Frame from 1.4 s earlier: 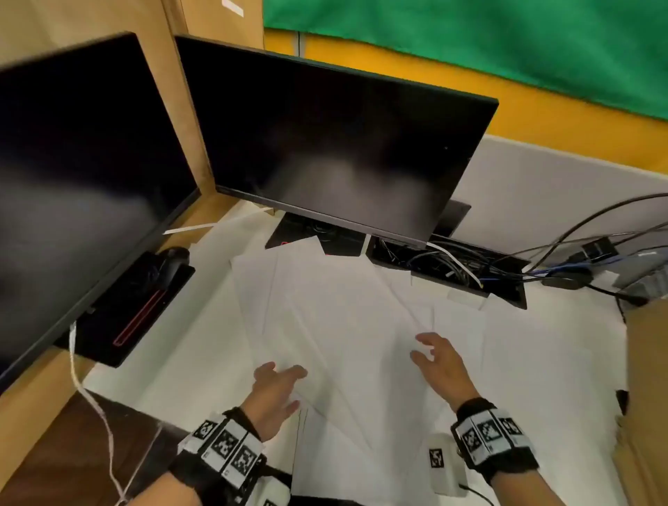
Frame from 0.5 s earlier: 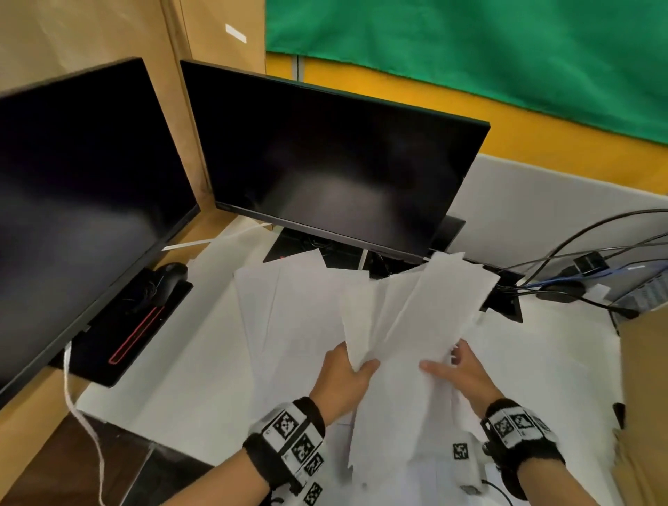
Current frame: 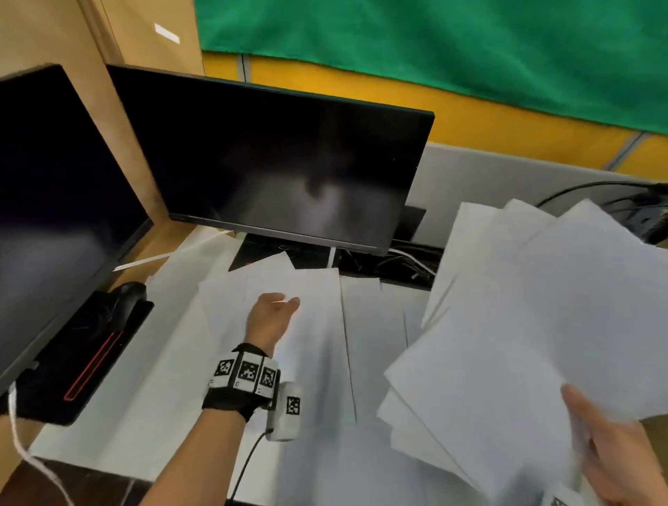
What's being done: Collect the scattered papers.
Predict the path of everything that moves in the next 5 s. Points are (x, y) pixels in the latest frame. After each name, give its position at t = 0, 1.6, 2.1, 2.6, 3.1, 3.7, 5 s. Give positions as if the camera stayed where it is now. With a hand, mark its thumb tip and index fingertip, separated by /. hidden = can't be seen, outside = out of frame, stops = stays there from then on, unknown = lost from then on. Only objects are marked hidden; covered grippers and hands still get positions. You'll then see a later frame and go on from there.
white paper sheets: (532, 344) hidden hidden hidden (426, 369) (567, 402) hidden

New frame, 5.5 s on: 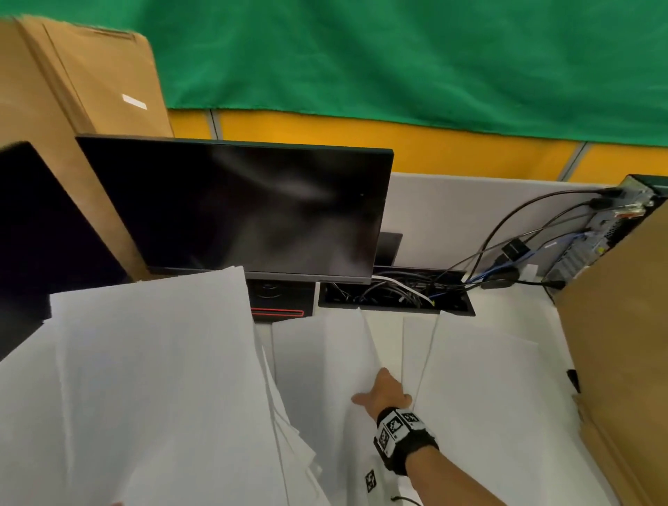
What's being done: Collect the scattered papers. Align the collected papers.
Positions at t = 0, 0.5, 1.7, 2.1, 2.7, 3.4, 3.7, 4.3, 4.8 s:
white paper sheets: hidden hidden outside (538, 399) (392, 321) (367, 302) (355, 382) (358, 365) (369, 356)

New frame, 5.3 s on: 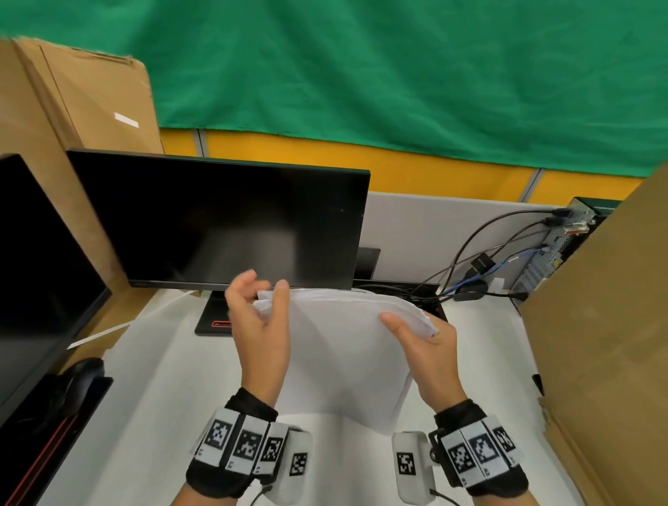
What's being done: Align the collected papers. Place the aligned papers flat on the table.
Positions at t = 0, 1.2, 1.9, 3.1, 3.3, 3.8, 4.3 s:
white paper sheets: (342, 353) (327, 375) (327, 379) (335, 308) (332, 290) (336, 313) (339, 314)
left hand: (283, 279)/(261, 266) (255, 375)/(247, 381) (231, 339)/(240, 342) (282, 319)/(286, 311) (281, 321)/(281, 310) (299, 334)/(282, 312) (306, 319)/(289, 296)
right hand: (383, 315)/(389, 312) (400, 381)/(401, 368) (425, 346)/(407, 366) (372, 337)/(371, 319) (384, 323)/(379, 309) (383, 326)/(379, 317) (378, 326)/(382, 309)

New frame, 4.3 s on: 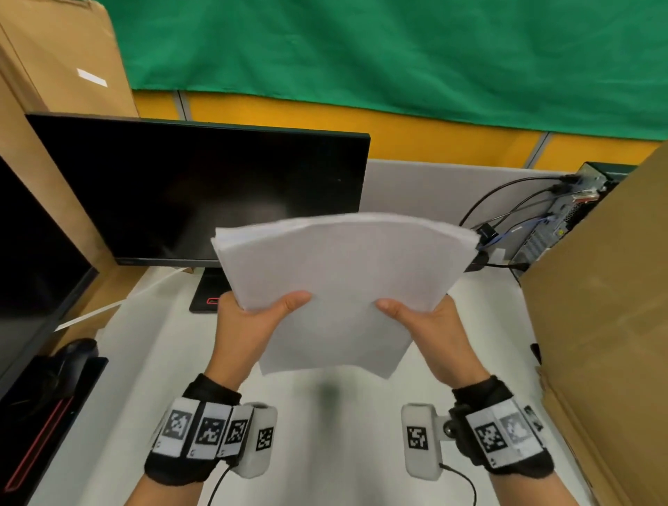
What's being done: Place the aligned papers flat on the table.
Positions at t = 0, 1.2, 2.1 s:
white paper sheets: (339, 292) (340, 338) (223, 397)
left hand: (303, 298)/(285, 274) (291, 281)/(287, 268) (156, 393)/(149, 381)
right hand: (381, 304)/(385, 286) (425, 260)/(394, 280) (258, 394)/(259, 387)

